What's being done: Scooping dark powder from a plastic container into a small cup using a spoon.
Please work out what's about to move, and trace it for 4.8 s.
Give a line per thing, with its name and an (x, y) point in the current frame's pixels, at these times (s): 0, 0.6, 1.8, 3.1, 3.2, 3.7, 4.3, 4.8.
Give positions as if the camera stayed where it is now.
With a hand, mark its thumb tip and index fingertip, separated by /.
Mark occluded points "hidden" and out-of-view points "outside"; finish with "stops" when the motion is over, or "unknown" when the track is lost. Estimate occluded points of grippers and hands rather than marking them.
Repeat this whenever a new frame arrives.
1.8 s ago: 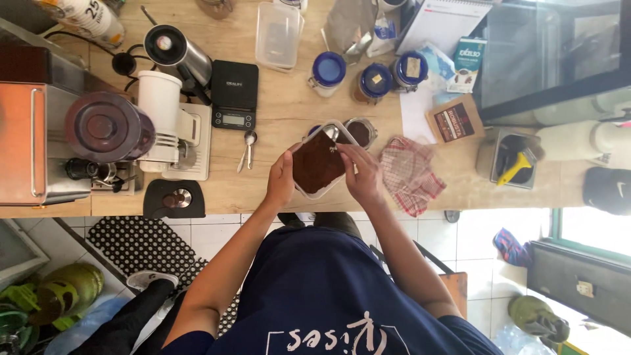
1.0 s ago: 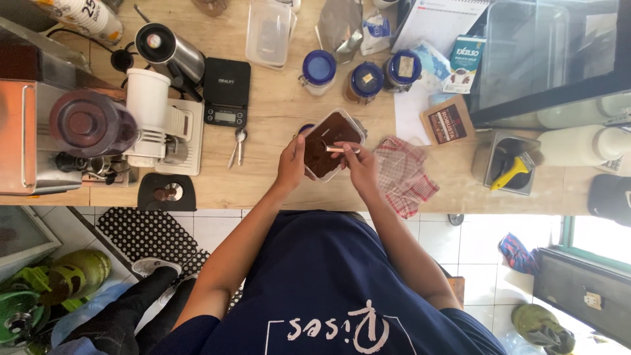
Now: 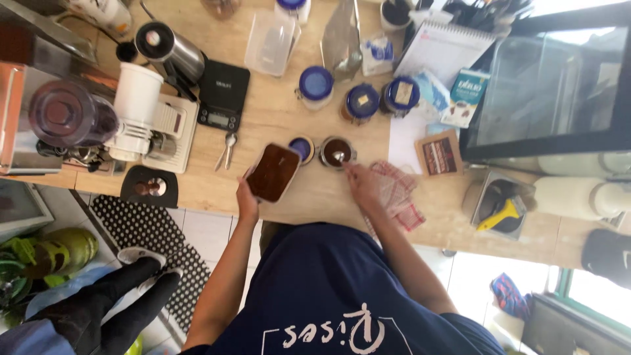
rectangular plastic container of dark powder: (273, 173) (265, 174) (269, 174) (267, 175) (267, 176) (265, 178) (256, 172) (269, 162)

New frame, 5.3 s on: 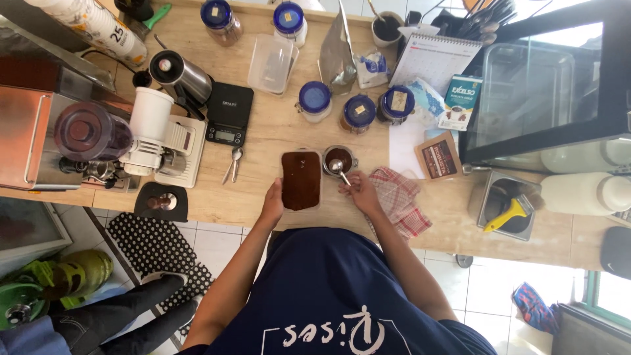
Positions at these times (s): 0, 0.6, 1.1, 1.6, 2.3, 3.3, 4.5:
rectangular plastic container of dark powder: (302, 179) (312, 200) (313, 202) (311, 187) (315, 173) stops
metal measuring spoon: (339, 170) (348, 174) (345, 161) (341, 171) (346, 173) (329, 160) (337, 162)
small glass jar with hinged blue lid: (338, 160) (338, 160) (339, 152) (337, 133) stops
left hand: (277, 178)/(287, 177) (297, 199)/(295, 200) (300, 209)/(297, 210) (305, 203)/(302, 203) (287, 191)/(287, 193) (292, 195)/(268, 174) (295, 199)/(270, 176)
right hand: (345, 186)/(347, 173) (356, 183)/(351, 178) (348, 166)/(343, 170) (350, 177)/(345, 175) (354, 178)/(355, 175) (337, 157)/(332, 155) (346, 174)/(340, 169)

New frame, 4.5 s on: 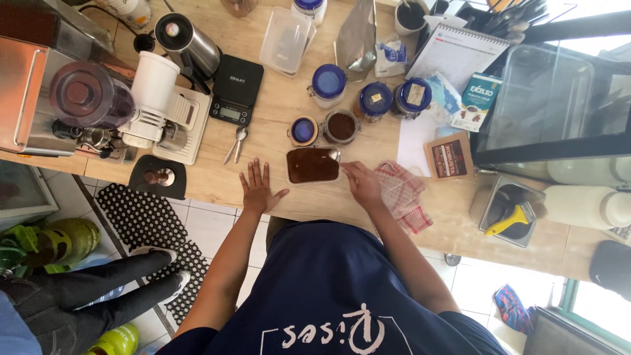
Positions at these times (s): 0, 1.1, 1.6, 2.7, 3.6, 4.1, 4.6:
metal measuring spoon: (337, 158) (339, 163) (350, 132) (350, 134) (353, 135) (352, 139) (357, 153)
right hand: (345, 171)/(340, 166) (357, 159)/(347, 158) (356, 143)/(355, 135) (357, 155)/(355, 143) (361, 155)/(357, 149) (356, 162)/(350, 164) (364, 174)/(355, 179)

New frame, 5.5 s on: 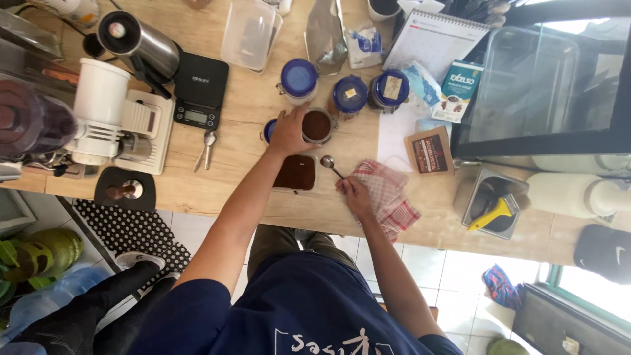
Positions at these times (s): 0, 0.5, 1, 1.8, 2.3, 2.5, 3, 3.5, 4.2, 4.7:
metal measuring spoon: (330, 165) (330, 163) (331, 164) (346, 151) (307, 191) (290, 192) (260, 188) (289, 176) (273, 168) (274, 170)
small glass jar with hinged blue lid: (317, 126) (316, 125) (310, 119) (284, 190) (294, 192) (288, 192) (255, 187) (208, 181) (207, 179) (211, 172)
left hand: (318, 148)/(308, 102) (320, 144)/(310, 104) (314, 140)/(303, 93) (307, 208)/(271, 162) (309, 213)/(276, 165) (301, 214)/(270, 163) (265, 213)/(240, 157) (218, 205)/(200, 154) (209, 203)/(206, 152) (216, 195)/(208, 146)
right hand: (344, 179)/(337, 185) (344, 178)/(337, 183) (346, 179)/(339, 178) (359, 172)/(354, 161) (322, 206)/(319, 203) (300, 213)/(298, 208) (290, 212)/(281, 205) (299, 189)/(296, 183) (273, 177)/(274, 171) (288, 175)/(283, 170)

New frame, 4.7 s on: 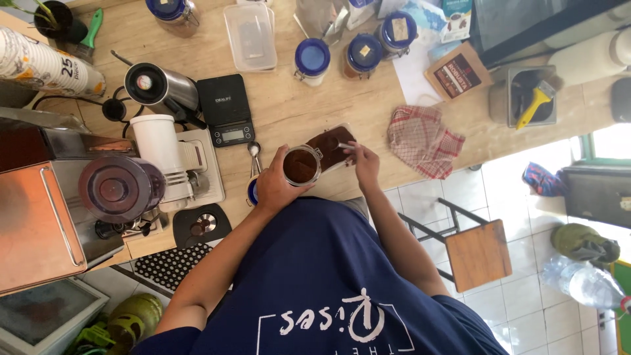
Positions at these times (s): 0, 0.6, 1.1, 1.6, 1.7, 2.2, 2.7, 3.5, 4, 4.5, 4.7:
metal measuring spoon: (341, 145) (323, 140) (342, 127) (347, 139) (345, 140) (343, 145) (342, 152) (343, 154) (346, 151) (357, 149) (357, 151)
small glass jar with hinged blue lid: (300, 166) (316, 142) (304, 128) (307, 112) (308, 111) (319, 105) (327, 107) (329, 101) stops
left hand: (312, 184)/(287, 145) (329, 163)/(300, 123) (317, 147)/(290, 110) (315, 130)/(293, 97) (315, 128)/(294, 96) (323, 124)/(308, 90) (329, 128)/(318, 92) (308, 151)/(304, 136) (300, 133)/(303, 133) (296, 110)/(291, 109) (311, 111)/(300, 105)
right hand: (357, 145)/(349, 142) (341, 158)/(337, 154) (360, 146)/(354, 138) (358, 138)/(356, 137) (356, 138)/(353, 138) (353, 136)/(360, 138) (351, 142)/(353, 138) (354, 144)/(356, 143) (360, 140)/(358, 140) (372, 139)/(370, 137) (373, 141)/(371, 139)

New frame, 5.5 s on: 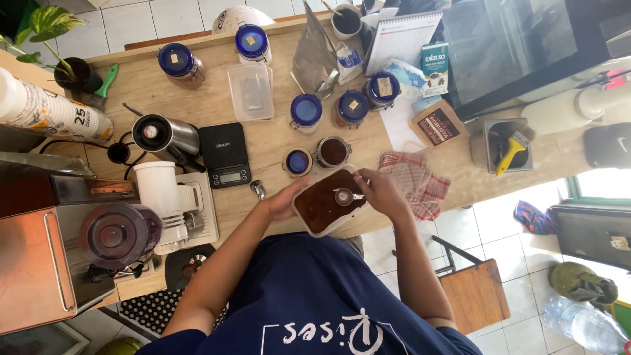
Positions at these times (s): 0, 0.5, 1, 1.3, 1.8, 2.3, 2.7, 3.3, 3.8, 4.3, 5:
rectangular plastic container of dark powder: (329, 201) (326, 196) (329, 180) (331, 179) (333, 180) (331, 180) (329, 175) (325, 178) (319, 182) (319, 187) (337, 199)
metal measuring spoon: (347, 197) (341, 185) (339, 171) (341, 159) (321, 176) (336, 168) (315, 189) (322, 190) (312, 206) (307, 218) (322, 227)
left hand: (307, 176)/(323, 188) (294, 175)/(331, 185) (294, 167)/(333, 168) (297, 166)/(335, 168) (299, 170)/(334, 172) (295, 168)/(334, 170) (295, 165)/(334, 174) (293, 169)/(329, 172) (287, 171)/(323, 172) (288, 174)/(325, 175) (303, 188)/(338, 185)
right hand: (358, 180)/(357, 176) (354, 161)/(353, 154) (354, 179)/(358, 170) (360, 167)/(359, 168) (345, 181)/(339, 182) (357, 175)/(354, 176) (342, 191)/(331, 193) (348, 192)/(343, 196) (338, 203)/(330, 210) (335, 212)/(327, 219) (339, 232)/(343, 227)

